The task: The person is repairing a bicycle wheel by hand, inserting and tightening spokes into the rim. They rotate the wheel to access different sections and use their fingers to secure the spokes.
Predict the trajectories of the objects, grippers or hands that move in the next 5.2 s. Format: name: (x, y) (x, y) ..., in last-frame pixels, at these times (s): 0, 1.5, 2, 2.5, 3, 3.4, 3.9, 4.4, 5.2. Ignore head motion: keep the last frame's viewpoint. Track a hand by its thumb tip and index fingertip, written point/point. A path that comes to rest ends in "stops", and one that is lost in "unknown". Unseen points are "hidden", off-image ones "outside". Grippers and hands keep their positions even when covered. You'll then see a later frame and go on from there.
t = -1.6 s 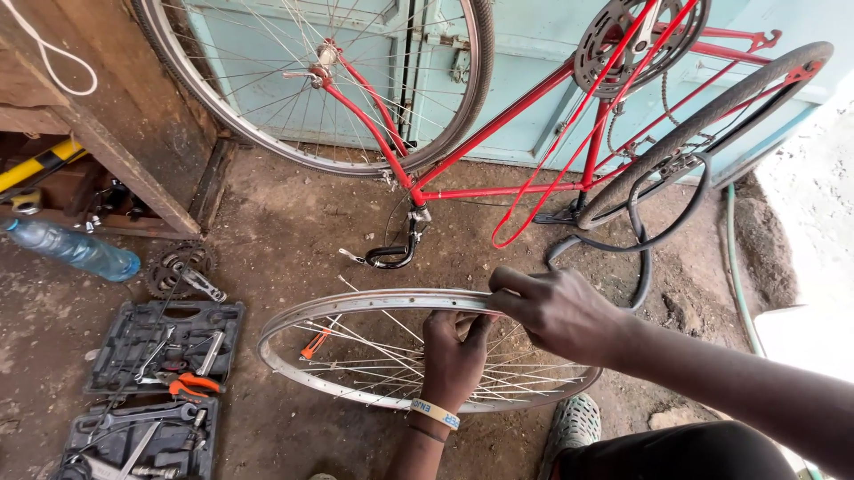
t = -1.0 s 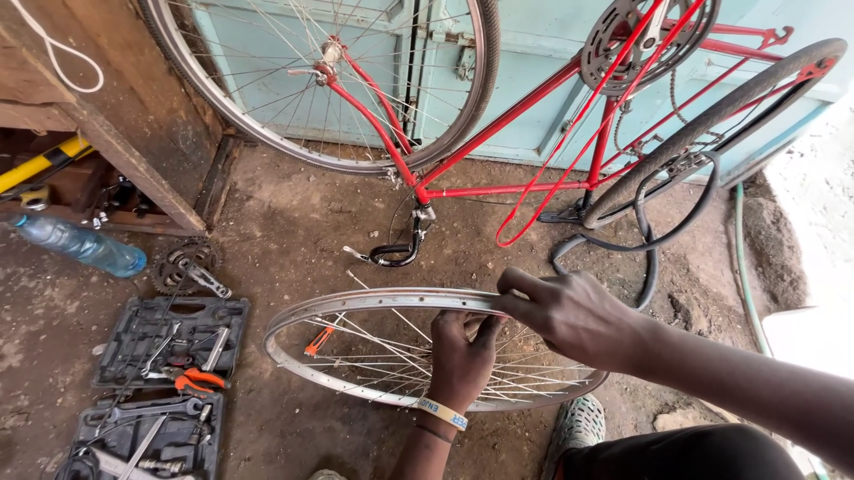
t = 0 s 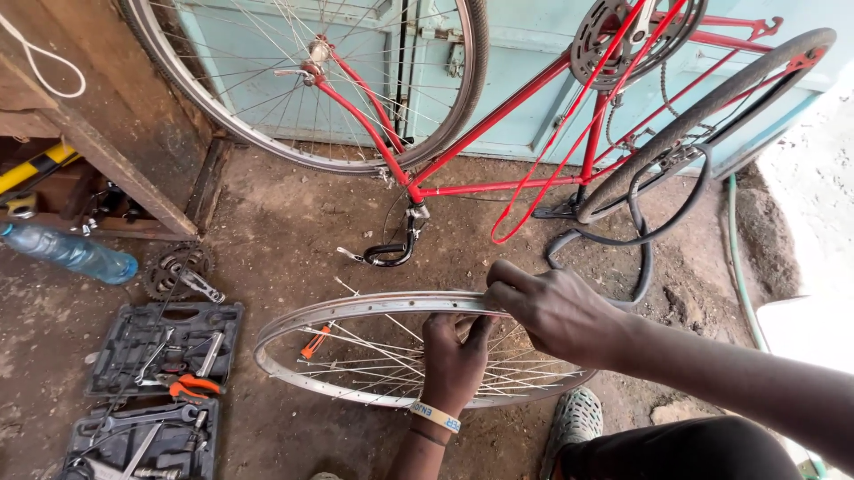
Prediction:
silver spoked bicycle wheel without tire: (419, 349) (416, 350) (416, 350) (418, 350) (415, 348) (416, 349) (409, 344) (416, 325) (397, 283)
left hand: (500, 310)/(498, 302) (498, 306)/(499, 300) (499, 307)/(497, 303) (498, 309)/(497, 300) (494, 309)/(494, 303) (499, 309)/(498, 304) (488, 307)/(481, 299) (454, 291)/(441, 279) (409, 290)/(397, 276)
right hand: (512, 297)/(477, 295) (517, 291)/(477, 294) (514, 296)/(475, 292) (500, 306)/(483, 301) (494, 308)/(496, 303) (492, 312)/(483, 302) (534, 318)/(522, 322) (494, 391)/(491, 382) (414, 420)/(410, 422)

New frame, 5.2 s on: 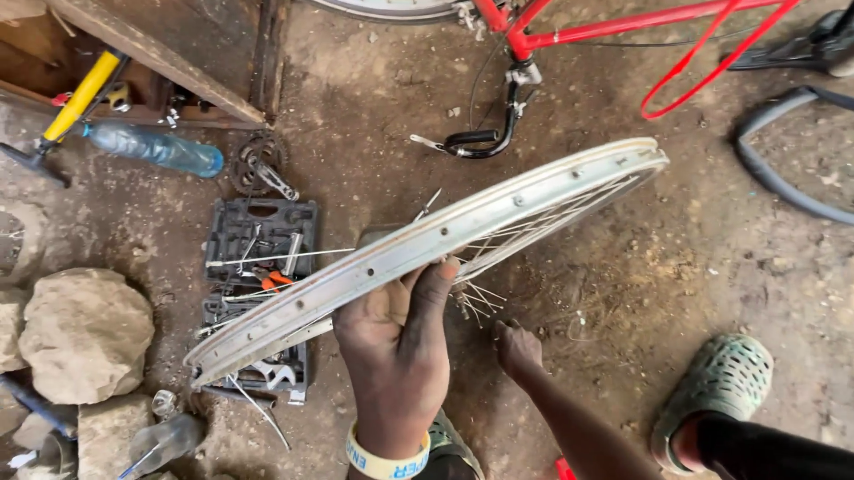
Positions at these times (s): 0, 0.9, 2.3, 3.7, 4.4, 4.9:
silver spoked bicycle wheel without tire: (427, 253) (391, 272) (366, 285) (478, 365) (465, 374) (485, 375)
left hand: (450, 267)/(428, 239) (467, 275)/(463, 258) (488, 282)/(449, 195) (648, 329)/(620, 251) (644, 344)/(613, 252) (652, 339)/(630, 261)
right hand: (499, 342)/(495, 342) (535, 313)/(536, 305) (589, 277)/(574, 274) (697, 374)/(663, 350) (699, 378)/(633, 357) (641, 377)/(650, 336)

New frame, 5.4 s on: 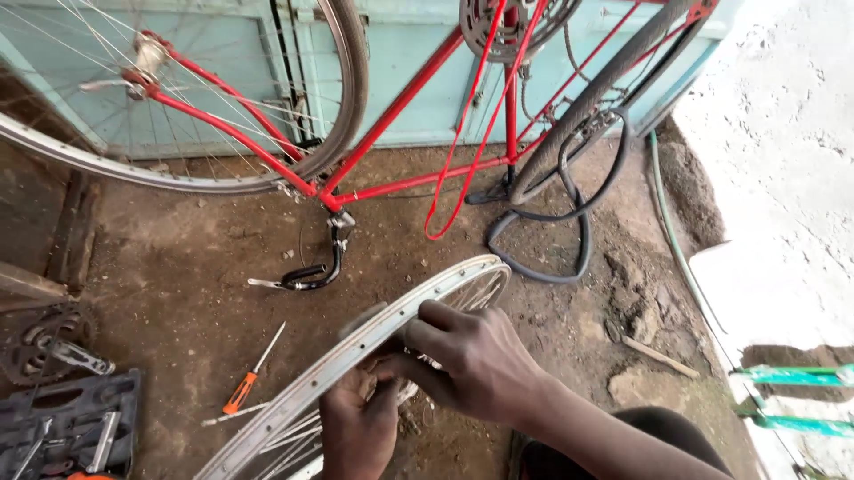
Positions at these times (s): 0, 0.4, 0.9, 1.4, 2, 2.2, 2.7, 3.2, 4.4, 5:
silver spoked bicycle wheel without tire: (350, 373) (350, 364) (328, 395) (325, 400) (326, 397) (328, 397) (330, 397) (326, 393) (302, 356) (280, 370)
left hand: (401, 365)/(385, 314) (402, 361)/(383, 313) (402, 350)/(401, 330) (409, 352)/(413, 337) (407, 361)/(409, 336) (408, 359)/(413, 336) (409, 346)/(403, 324) (393, 342)/(396, 325) (290, 331)/(269, 334) (345, 326)/(365, 342)
right hand: (386, 369)/(387, 350) (392, 367)/(383, 342) (408, 353)/(380, 334) (384, 375)/(383, 347) (381, 376)/(384, 348) (383, 365)/(374, 350) (393, 351)/(374, 333) (386, 340)/(384, 343) (386, 319)/(384, 302) (371, 316)/(363, 311)

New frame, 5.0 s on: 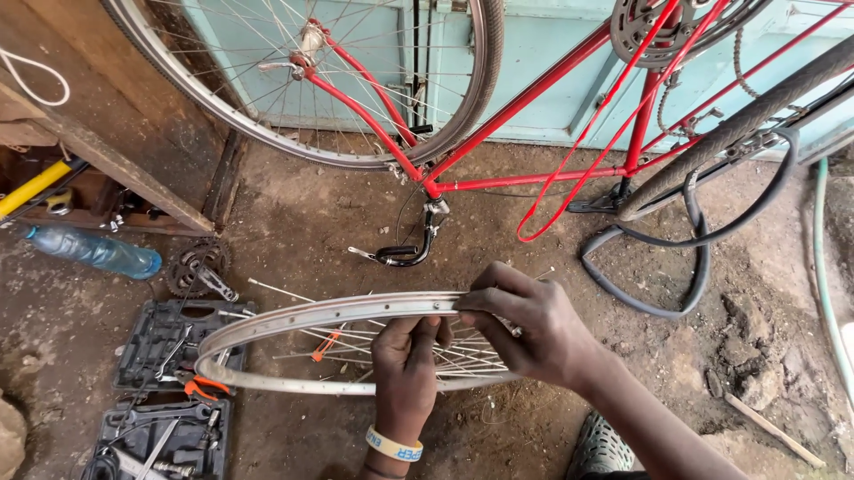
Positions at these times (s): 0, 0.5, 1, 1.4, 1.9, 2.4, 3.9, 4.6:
silver spoked bicycle wheel without tire: (374, 343) (431, 388) (449, 410) (431, 415) (410, 396) (408, 402) (395, 378) (394, 382)
left hand: (433, 315)/(449, 334) (492, 345)/(497, 379) (498, 356)/(501, 357) (478, 362)/(481, 366) (477, 353)/(482, 339) (506, 361)/(504, 352) (500, 343)/(483, 333) (503, 343)/(482, 343)
right hand: (466, 315)/(459, 308) (531, 332)/(476, 350) (492, 358)/(506, 360) (470, 362)/(479, 367) (472, 351)/(478, 350) (512, 364)/(459, 357) (485, 353)/(470, 343) (488, 347)/(474, 345)

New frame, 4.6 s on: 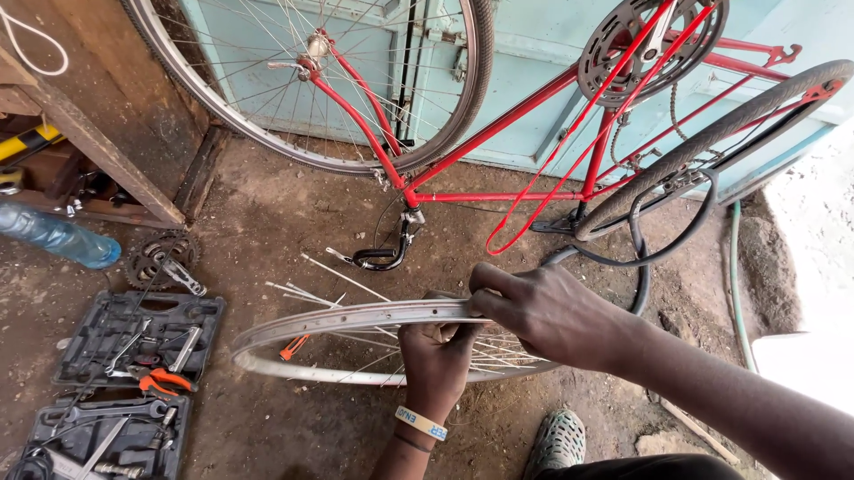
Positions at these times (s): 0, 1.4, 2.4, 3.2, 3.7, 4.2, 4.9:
silver spoked bicycle wheel without tire: (398, 343) (399, 357) (424, 351) (422, 350) (446, 351) (444, 360) (427, 362)
left hand: (492, 314)/(473, 314) (511, 315)/(503, 314) (506, 325)/(502, 313) (516, 334)/(496, 331) (510, 334)/(513, 324) (509, 333)/(500, 339) (533, 347)/(530, 342)
right hand: (486, 308)/(473, 308) (506, 319)/(512, 314) (503, 318)/(499, 324) (525, 320)/(530, 318) (533, 323)/(536, 322) (527, 320)/(529, 322) (522, 329)/(548, 347)

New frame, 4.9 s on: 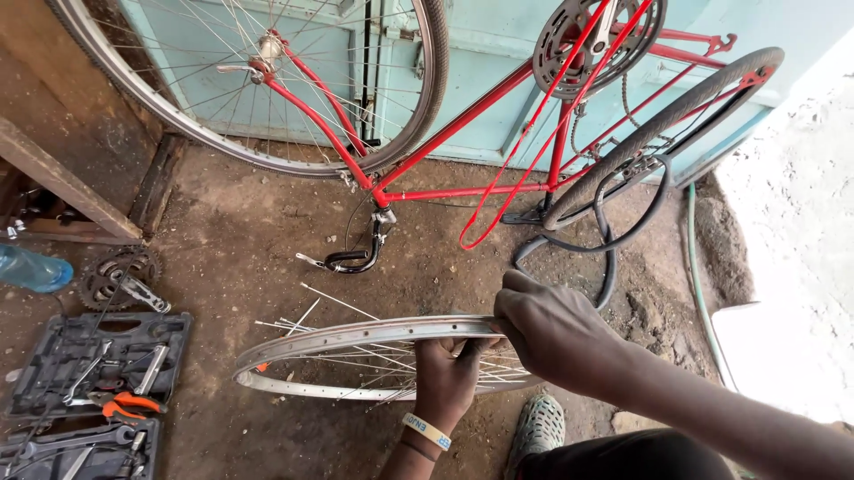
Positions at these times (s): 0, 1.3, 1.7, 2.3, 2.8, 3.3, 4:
left hand: (503, 335)/(500, 330) (493, 333)/(491, 330) (485, 330)/(486, 320) (491, 330)/(491, 326) (487, 328)/(485, 325) (489, 327)/(488, 326) (486, 327)/(485, 319)
right hand: (491, 318)/(516, 333) (478, 331)/(458, 323) (476, 327)/(490, 326) (482, 318)/(488, 320) (482, 322)/(485, 322) (486, 307)/(472, 323) (487, 325)/(485, 325)

